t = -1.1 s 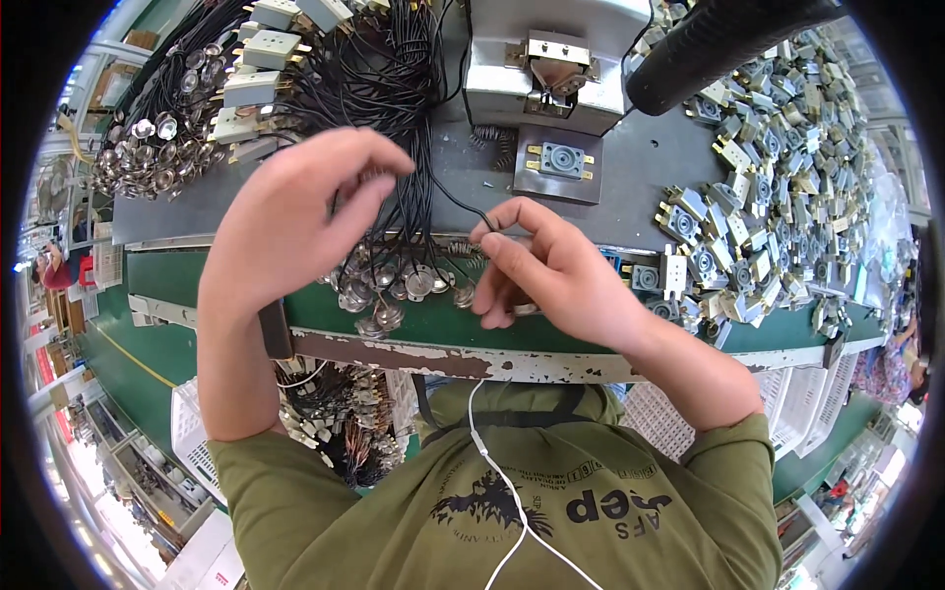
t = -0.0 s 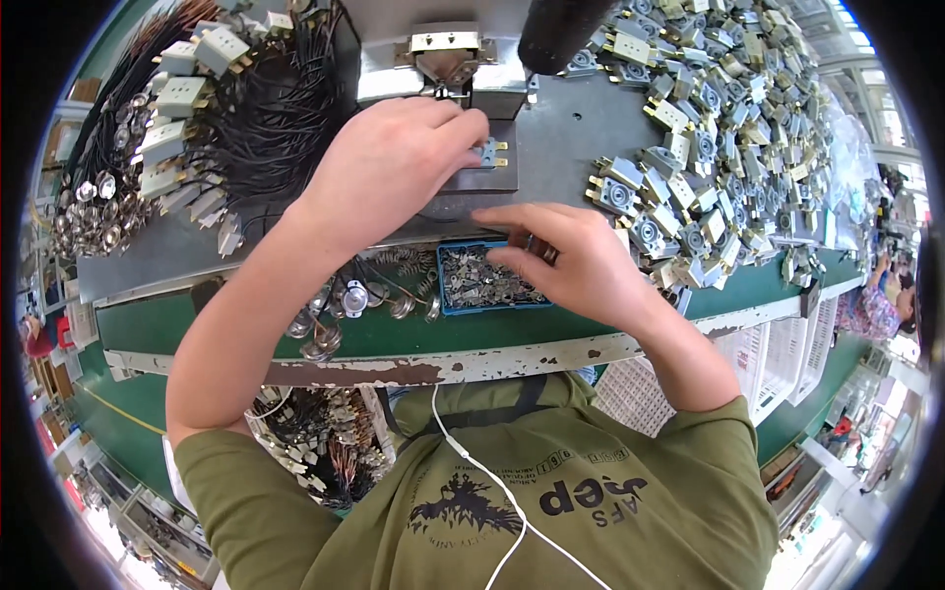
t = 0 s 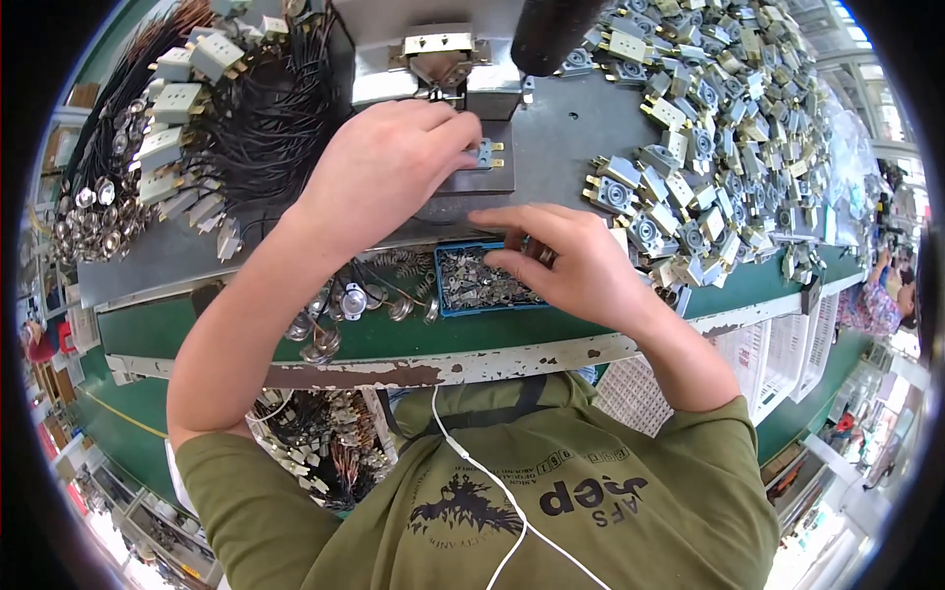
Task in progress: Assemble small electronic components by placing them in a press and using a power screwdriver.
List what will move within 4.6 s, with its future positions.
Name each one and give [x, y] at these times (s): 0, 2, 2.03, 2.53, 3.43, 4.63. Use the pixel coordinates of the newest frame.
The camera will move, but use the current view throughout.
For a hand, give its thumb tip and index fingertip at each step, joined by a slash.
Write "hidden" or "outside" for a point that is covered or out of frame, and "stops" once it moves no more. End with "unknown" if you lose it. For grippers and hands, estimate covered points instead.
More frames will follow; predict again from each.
round metal cap with black lead: [537, 251] [530, 213] [534, 215] [505, 208] [490, 243] [481, 248]
left hand: [460, 162]/[459, 147] [419, 240]/[424, 229] [419, 239]/[423, 228] [425, 247]/[424, 225] [457, 253]/[433, 233] [451, 261]/[475, 223]
right hand: [497, 260]/[476, 217] [505, 241]/[492, 234] [507, 241]/[492, 232] [498, 225]/[486, 200] [497, 255]/[476, 217] [505, 152]/[505, 122]

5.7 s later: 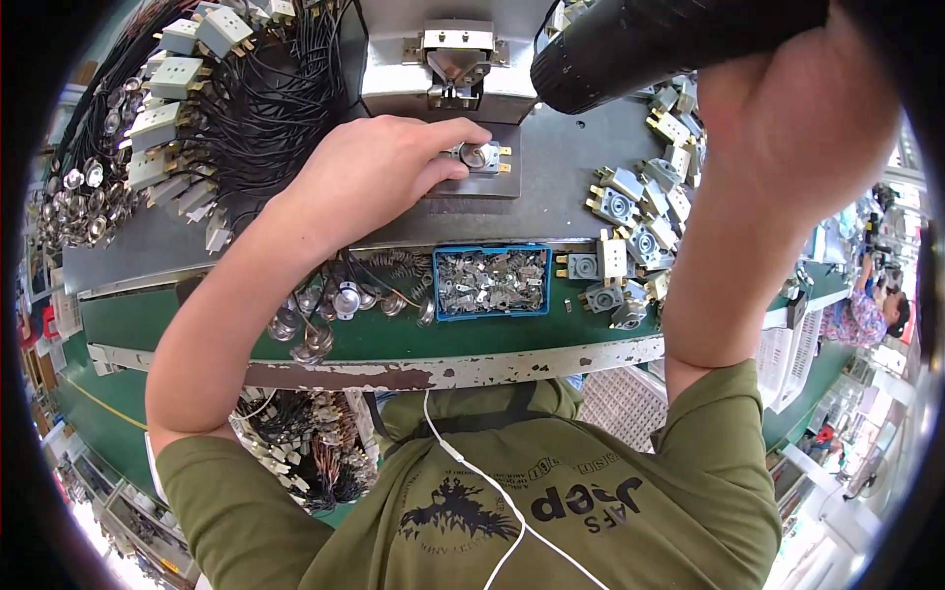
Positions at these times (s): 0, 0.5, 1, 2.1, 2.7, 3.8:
black power screwdriver: [672, 37] outside outside [634, 55] [603, 71] [614, 122]
left hand: [458, 169]/[473, 138] [463, 175]/[476, 141] [466, 176]/[479, 142] [462, 172]/[470, 139] [459, 165]/[468, 135] [472, 214]/[489, 191]

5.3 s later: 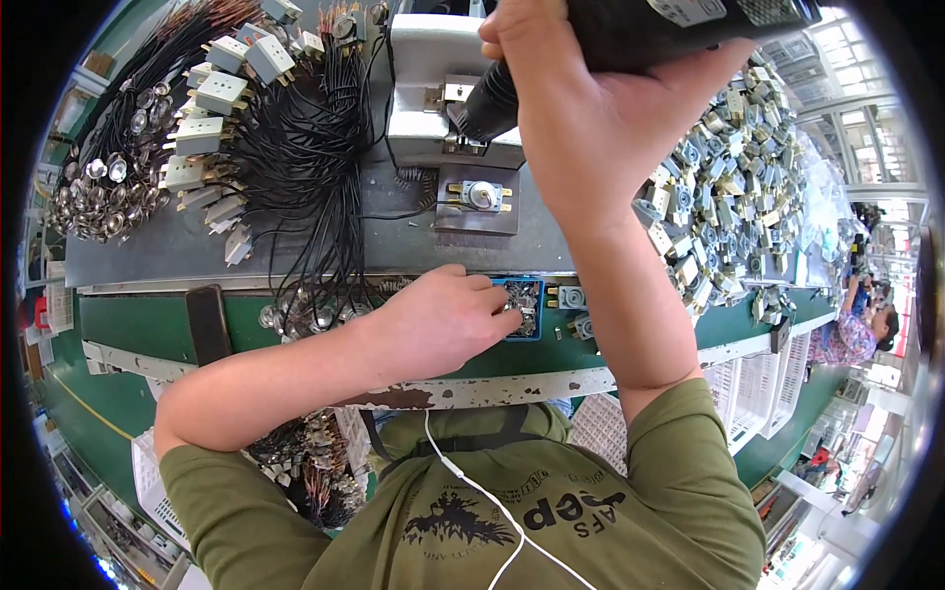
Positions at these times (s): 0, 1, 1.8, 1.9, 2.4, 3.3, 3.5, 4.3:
black power screwdriver: [605, 37] [584, 121] [492, 143] [495, 144] [493, 128] [672, 11] stops
gray switch housing with brass terminals: [480, 196] [480, 196] [480, 196] [480, 196] [480, 196] [236, 54] [210, 104] [204, 104]
left hand: [477, 335]/[489, 325] [445, 213]/[444, 201] [450, 215]/[435, 191] [451, 213]/[439, 189] [453, 209]/[443, 183] [262, 105]/[243, 51] [193, 134]/[181, 100] [392, 199]/[395, 194]
right hand: outside [480, 36]/outside [405, 47]/outside [413, 47]/outside [377, 47]/outside [698, 97]/[768, 69] [698, 161]/[760, 120] [699, 166]/[712, 137]

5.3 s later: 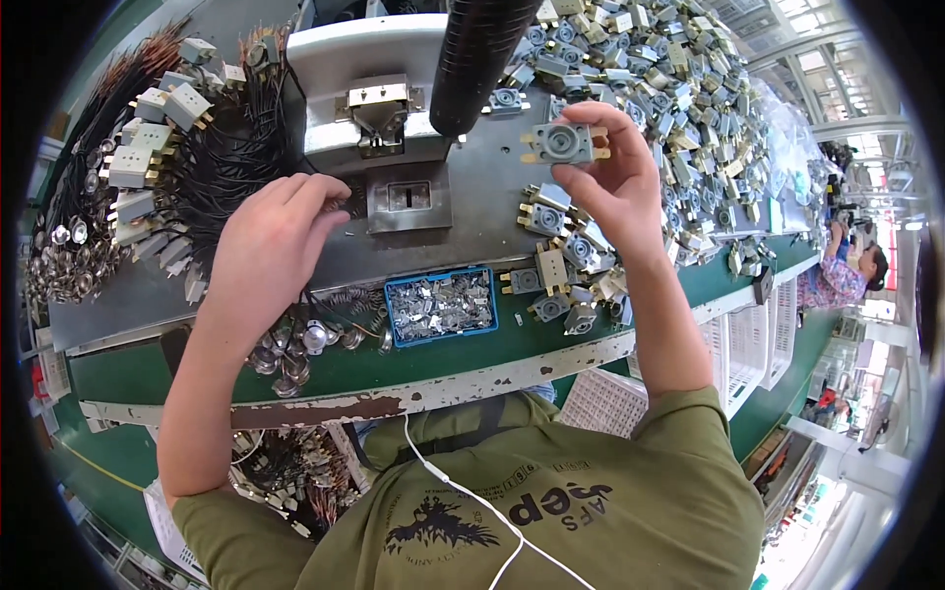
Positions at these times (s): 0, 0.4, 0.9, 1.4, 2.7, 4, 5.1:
gray switch housing with brass terminals: [564, 143] [425, 193] [396, 197] [412, 194] stops
round metal cap with black lead: hidden hidden [381, 339] [377, 336] [492, 293] [448, 247] [441, 265]
left hand: [336, 218]/[334, 195] [292, 192]/[290, 168] [256, 202]/[256, 166] [272, 191]/[264, 172] [402, 198]/[397, 187] [351, 256]/[348, 243] [401, 283]/[386, 259]
right hand: [551, 171]/[565, 101] [439, 212]/[434, 174] [428, 207]/[403, 187] [335, 276]/[326, 274] [458, 309]/[439, 265] [453, 239]/[415, 235] [445, 272]/[426, 229]

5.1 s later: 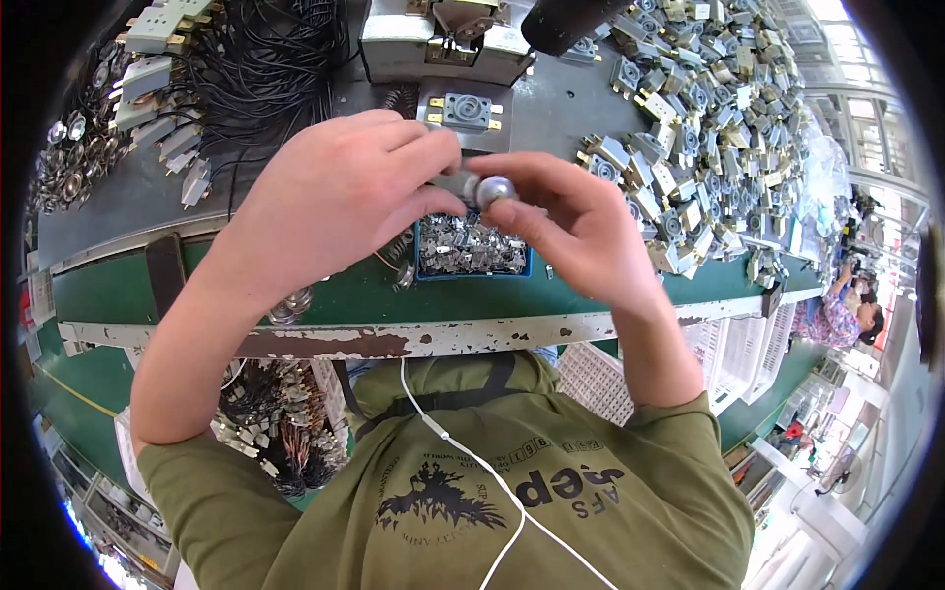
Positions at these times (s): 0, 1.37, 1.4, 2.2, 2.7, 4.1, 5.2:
black power screwdriver: [569, 21] outside outside outside outside [616, 12] [706, 21]
round metal cap with black lead: [495, 193] [468, 113] stops
left hand: [446, 205]/[434, 174] [443, 129]/[457, 100] [442, 130]/[455, 103] [443, 129]/[458, 103] [444, 125]/[460, 94] [442, 126]/[460, 97] [443, 257]/[447, 249]

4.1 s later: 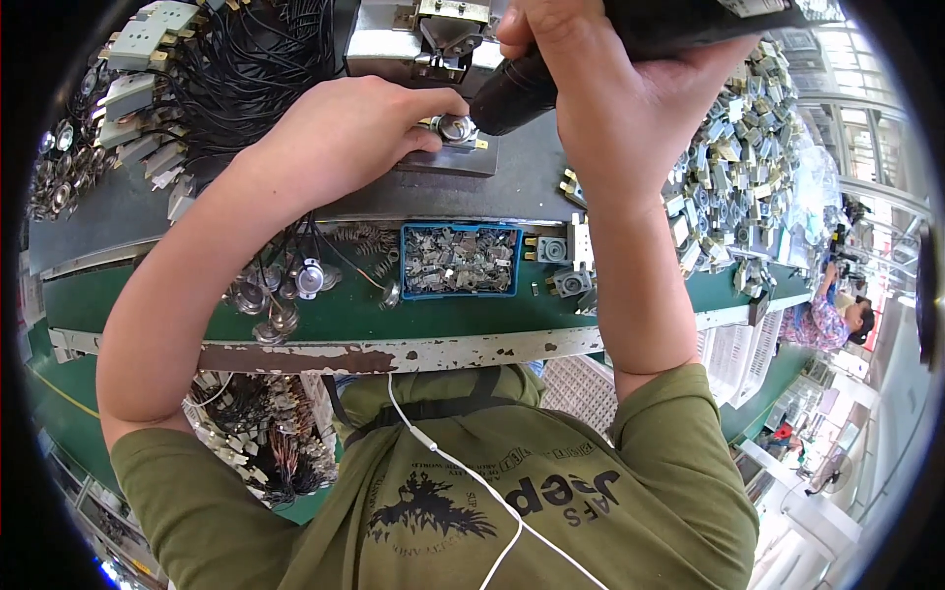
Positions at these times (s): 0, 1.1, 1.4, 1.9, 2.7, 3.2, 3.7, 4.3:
black power screwdriver: [613, 37] [705, 50] outside outside outside outside outside outside
left hand: [429, 142]/[448, 111] [428, 273]/[433, 265] [436, 280]/[447, 264] [451, 276]/[460, 262] [440, 268]/[453, 256] [444, 256]/[456, 243] [417, 153]/[412, 147] [423, 148]/[411, 141]
right hand: outside [807, 98]/[821, 74] unknown

